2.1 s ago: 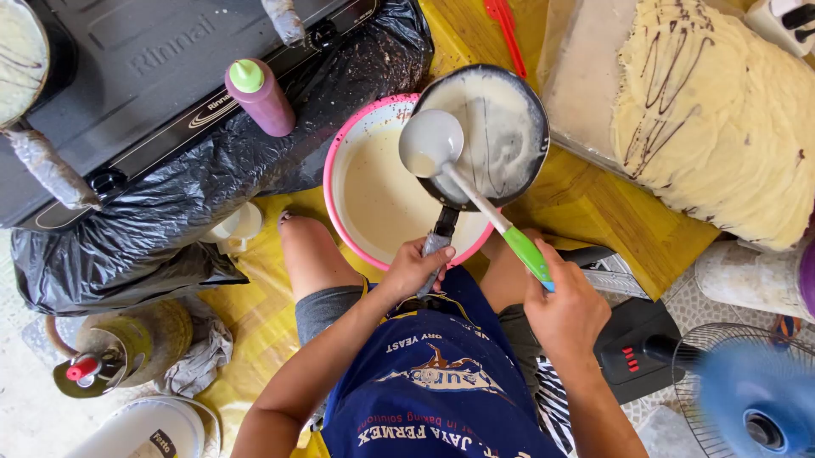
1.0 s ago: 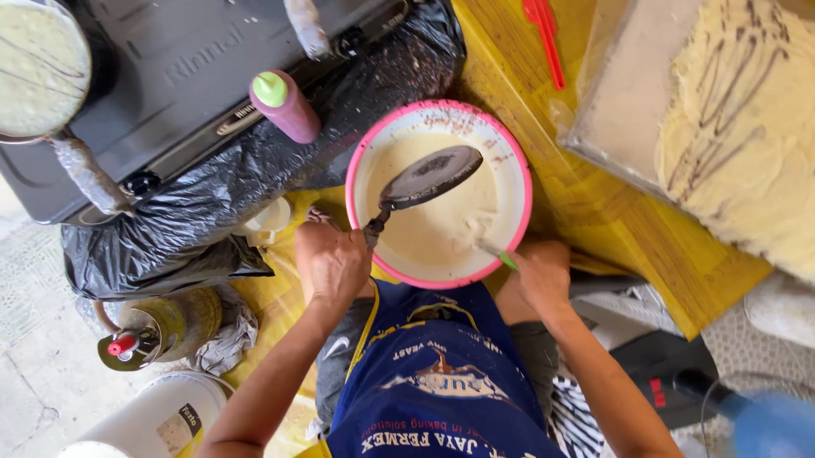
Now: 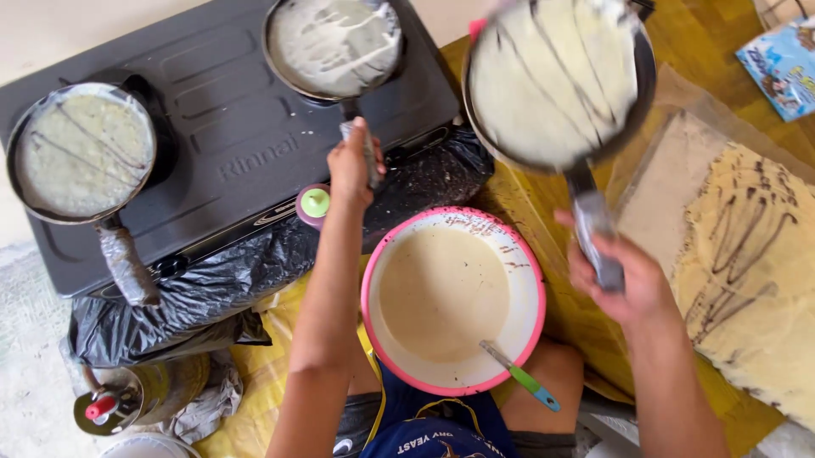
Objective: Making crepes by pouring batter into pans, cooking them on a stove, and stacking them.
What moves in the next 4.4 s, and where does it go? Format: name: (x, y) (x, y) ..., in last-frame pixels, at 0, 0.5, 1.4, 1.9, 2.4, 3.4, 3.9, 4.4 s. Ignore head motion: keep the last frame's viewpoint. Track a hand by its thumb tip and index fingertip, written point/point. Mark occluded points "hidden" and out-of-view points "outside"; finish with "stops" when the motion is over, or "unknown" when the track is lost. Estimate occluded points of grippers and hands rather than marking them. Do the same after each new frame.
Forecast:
small black frying pan with wrapped handle: (334, 43) (381, 76) stops
small black frying pan with wrapped handle: (558, 79) (735, 273) (496, 170) (291, 238) (325, 236) (295, 299) (481, 324) (428, 280)
purple squeeze bottle with green cap: (315, 205) (315, 205) (315, 205) hidden hidden (373, 268) (543, 401) (531, 313)
thin crepe with chocolate lines: (553, 79) (747, 275) (721, 260) stops
thin crepe with chocolate lines: (334, 41) (379, 75) (379, 75) (379, 75) (379, 75) hidden hidden hidden
left hand: (355, 121)/(373, 141) (342, 196)/(390, 224) (540, 390)/(522, 327) (337, 407)/(324, 365) (359, 395)/(353, 380) (298, 433)/(302, 436) (435, 419)/(423, 427) (386, 401)/(386, 406)
right hand: (598, 240)/(559, 215) (673, 384)/(678, 378) (526, 316)/(507, 340) (737, 289)/(721, 298) (741, 292)/(739, 300) (349, 283)/(368, 232) (511, 416)/(527, 372) (488, 316)/(535, 277)

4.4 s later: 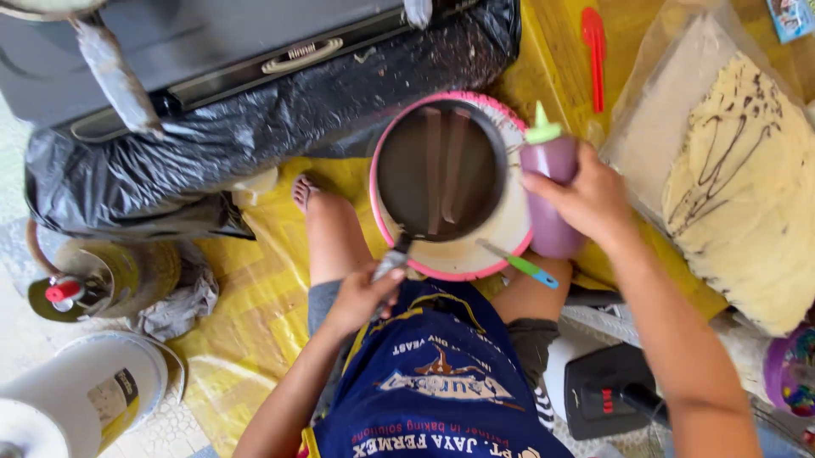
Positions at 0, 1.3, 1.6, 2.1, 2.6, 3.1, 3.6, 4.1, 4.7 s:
small black frying pan with wrapped handle: (441, 170) (433, 191) (443, 181) (424, 161) (459, 149) (495, 201) (513, 200) (465, 188) (452, 200)
ladle with green handle: (516, 262) (529, 236) (511, 228) (520, 187) (506, 228) (522, 202) (545, 195) (498, 242) (485, 261)
purple squeeze bottle with green cap: (553, 191) (315, 89) stops
left hand: (401, 273)/(397, 282) (376, 248)/(345, 244) (392, 236)/(376, 251) (379, 230)/(378, 253) (429, 242)/(429, 256) (432, 263)/(413, 275) (440, 273)/(428, 282) (374, 247)/(355, 236) (379, 239)/(369, 236)
right hand: (521, 182)/(564, 153) (576, 269)/(580, 261) (559, 277)/(561, 249) (563, 248)/(568, 219) (564, 290)/(562, 263) (547, 262)/(558, 238) (566, 263)/(583, 241) (525, 279)/(524, 258) (506, 277)/(502, 276)

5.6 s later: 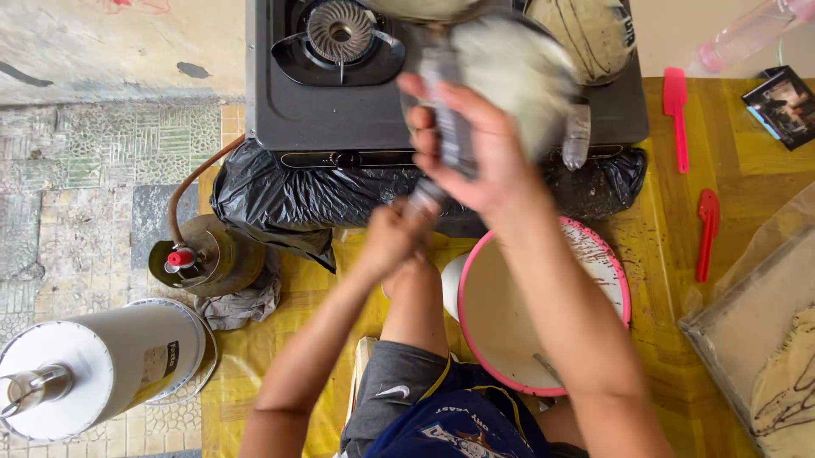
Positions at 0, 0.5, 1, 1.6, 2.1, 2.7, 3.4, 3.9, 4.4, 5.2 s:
small black frying pan with wrapped handle: (507, 87) (354, 31) hidden hidden hidden (367, 88) stops
small black frying pan with wrapped handle: (420, 5) (658, 246) outside outside (709, 228) (323, 238) (588, 375) (585, 346) (486, 250) (532, 306)
ladle with green handle: (548, 366) (548, 366) (548, 366) (548, 366) (548, 366) (548, 366) (548, 366) (548, 366) (548, 366) (577, 395)
purple squeeze bottle with green cap: (494, 184) (494, 184) (494, 184) (494, 184) (494, 184) (497, 194) (629, 452) (669, 450) (586, 276) (474, 188)
thin crepe with chocolate lines: (420, 5) (666, 245) hidden hidden outside stops
thin crepe with chocolate lines: (507, 84) (340, 28) hidden hidden hidden (336, 59) stops
left hand: (431, 210)/(429, 220) (330, 106)/(345, 127) unknown
right hand: (442, 99)/(409, 90) (684, 401)/(644, 358) outside outside (681, 375)/(644, 366) (473, 212)/(515, 181) (613, 451)/(639, 416) (645, 443)/(672, 410) (557, 284)/(598, 246) (597, 404)/(595, 411)

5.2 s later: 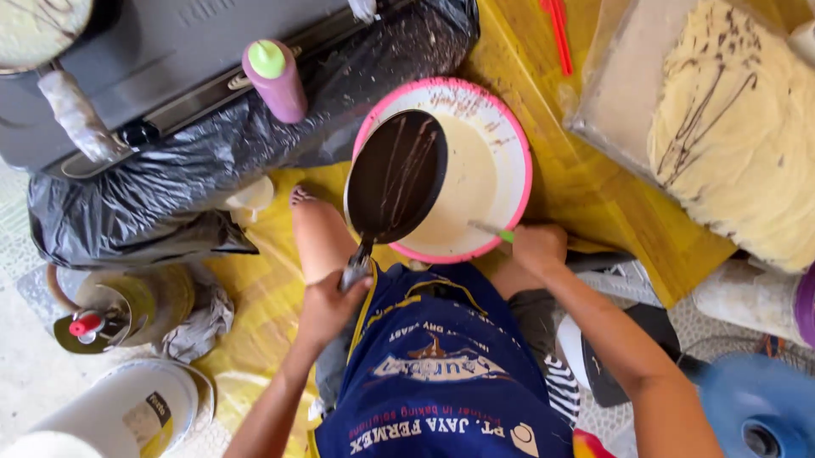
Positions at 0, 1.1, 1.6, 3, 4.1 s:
small black frying pan with wrapped handle: (396, 176) (391, 144) (427, 125) (452, 157) (422, 157)
ladle with green handle: (494, 232) (500, 167) (505, 194) (550, 183) (523, 240)
left hand: (372, 282)/(345, 296) (364, 215)/(362, 238) (419, 234)/(420, 246) (406, 236)/(392, 248) (386, 241)/(364, 247)
right hand: (513, 230)/(518, 237) (551, 222)/(549, 192) (565, 250)/(559, 220) (567, 247)/(578, 225) (495, 127)/(494, 101)

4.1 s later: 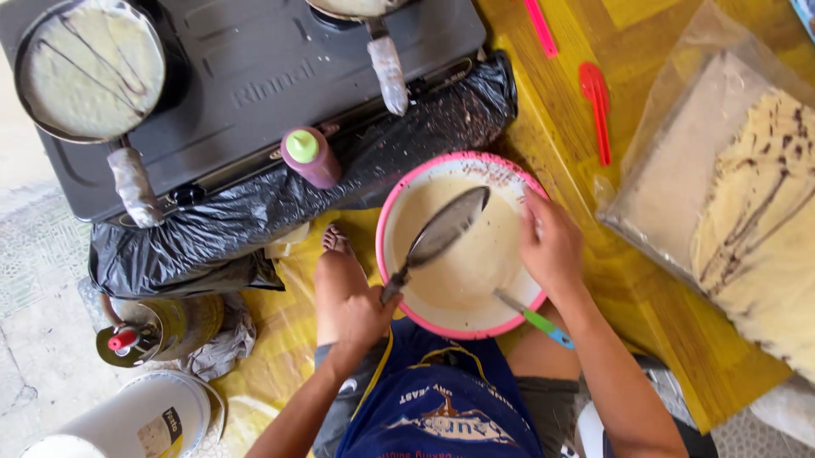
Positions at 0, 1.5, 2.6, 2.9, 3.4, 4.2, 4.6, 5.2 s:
small black frying pan with wrapped handle: (357, 6) (790, 238) (280, 176) (144, 267) (438, 262) (438, 233) (101, 271) (419, 253)
small black frying pan with wrapped handle: (448, 226) (373, 85) stops
ladle with green handle: (532, 317) (532, 317) (532, 317) (532, 317) (532, 317) (532, 317) (532, 317) (512, 293)
purple squeeze bottle with green cap: (312, 158) (312, 158) (314, 159) (314, 160) (510, 321) (554, 250) (317, 153) (320, 149)
left hand: (402, 303)/(380, 305) (412, 258)/(426, 293) (383, 342)/(372, 325) (254, 390)/(244, 391) (402, 347)/(394, 355) (396, 338)/(391, 344) (248, 383)/(243, 383) (383, 328)/(360, 333)
right hand: (522, 214)/(522, 190) (717, 348)/(780, 327) (397, 274)/(373, 311) (290, 194)/(341, 129) (481, 328)/(501, 280) (522, 245)/(568, 214) (307, 183)/(339, 128) (543, 304)/(549, 298)

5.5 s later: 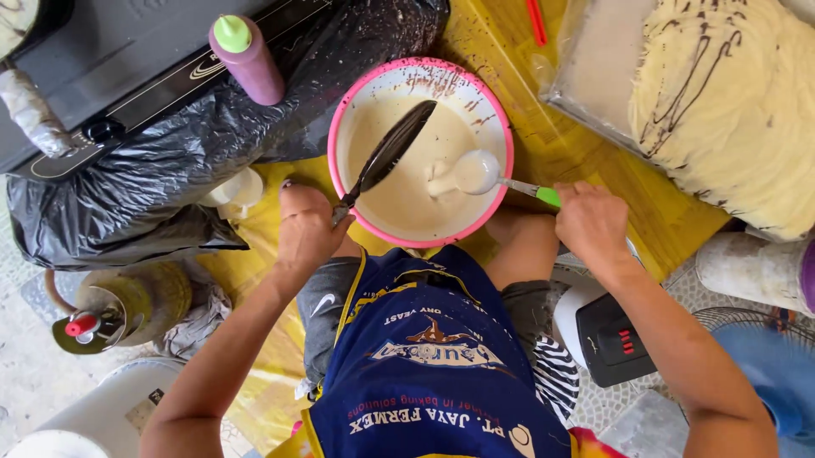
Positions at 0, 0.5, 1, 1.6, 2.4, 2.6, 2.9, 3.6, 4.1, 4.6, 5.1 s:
small black frying pan with wrapped handle: (397, 145) (406, 134) (395, 126) (451, 146) (444, 145) (424, 131) (438, 146) (415, 136) (407, 101) outside hidden
small black frying pan with wrapped handle: (13, 23) (13, 23) (13, 23) (13, 23) (13, 23) (13, 23) (13, 23) (13, 23) outside outside (618, 142)
ladle with green handle: (513, 184) (473, 162) (479, 128) (495, 155) (532, 144) (508, 181) (481, 206) hidden hidden (496, 220) (496, 220)
thin crepe with chocolate lines: (13, 20) (13, 20) (13, 20) (13, 20) (13, 20) (13, 20) (13, 20) (13, 20) outside outside (612, 142)
left hand: (355, 220)/(327, 224) (365, 196)/(356, 217) (370, 218)/(379, 236) (420, 196)/(410, 220) (402, 225)/(383, 233) (378, 213)/(352, 215) (372, 221)/(348, 222) (372, 218)/(363, 222) (352, 219)/(358, 215) (18, 77)/(58, 96) (52, 209)/(108, 200)
right hand: (564, 210)/(561, 191) (530, 210)/(524, 182) (544, 190)/(538, 160) (542, 218)/(547, 189) (557, 211)/(570, 185) (541, 223)/(542, 201) (512, 230)/(503, 217) (399, 193)/(393, 173) outside (419, 73)/(370, 32) (606, 254)/(592, 226)

